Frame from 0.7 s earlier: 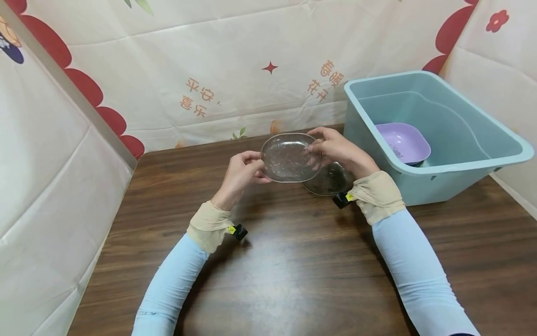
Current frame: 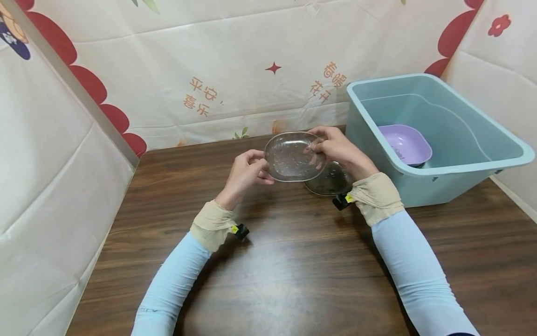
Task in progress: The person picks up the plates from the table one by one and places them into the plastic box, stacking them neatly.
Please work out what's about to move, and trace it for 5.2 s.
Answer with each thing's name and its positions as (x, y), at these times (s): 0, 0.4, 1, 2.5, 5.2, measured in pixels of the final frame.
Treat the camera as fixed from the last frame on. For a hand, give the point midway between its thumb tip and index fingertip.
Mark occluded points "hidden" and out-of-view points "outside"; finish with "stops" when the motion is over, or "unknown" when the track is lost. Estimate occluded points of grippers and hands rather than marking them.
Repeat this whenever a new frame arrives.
clear oval plate: (295, 157) (299, 152) (311, 135) (409, 71) hidden
left hand: (278, 159) (275, 153) (280, 160) (281, 163) (284, 170)
right hand: (317, 139) (323, 134) (338, 114) (443, 50) unknown

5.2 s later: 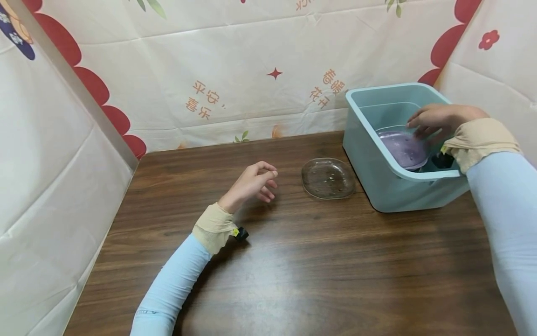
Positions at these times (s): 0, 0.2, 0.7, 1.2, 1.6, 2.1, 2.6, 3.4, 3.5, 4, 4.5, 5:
left hand: (285, 172) (285, 172) (285, 172) (286, 172) (286, 172) (284, 170) (285, 171) (287, 174) (288, 175) (293, 172) (304, 166) (315, 170)

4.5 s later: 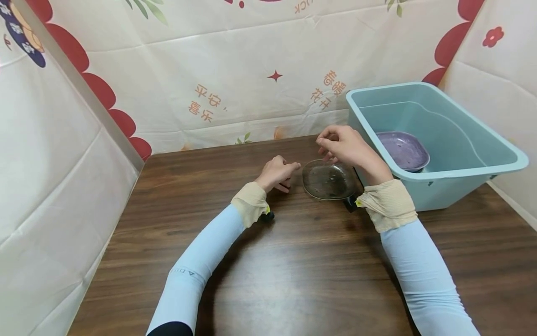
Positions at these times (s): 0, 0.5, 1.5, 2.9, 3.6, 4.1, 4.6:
clear oval plate: (328, 179) (329, 180) (316, 175) (291, 181) (292, 179) (297, 164) (299, 158)
left hand: (304, 168) (315, 172) (303, 165) (279, 168) (281, 165) (276, 157) (278, 159)
right hand: (325, 142) (325, 143) (325, 143) (316, 160) (314, 165) (320, 152) (324, 142)

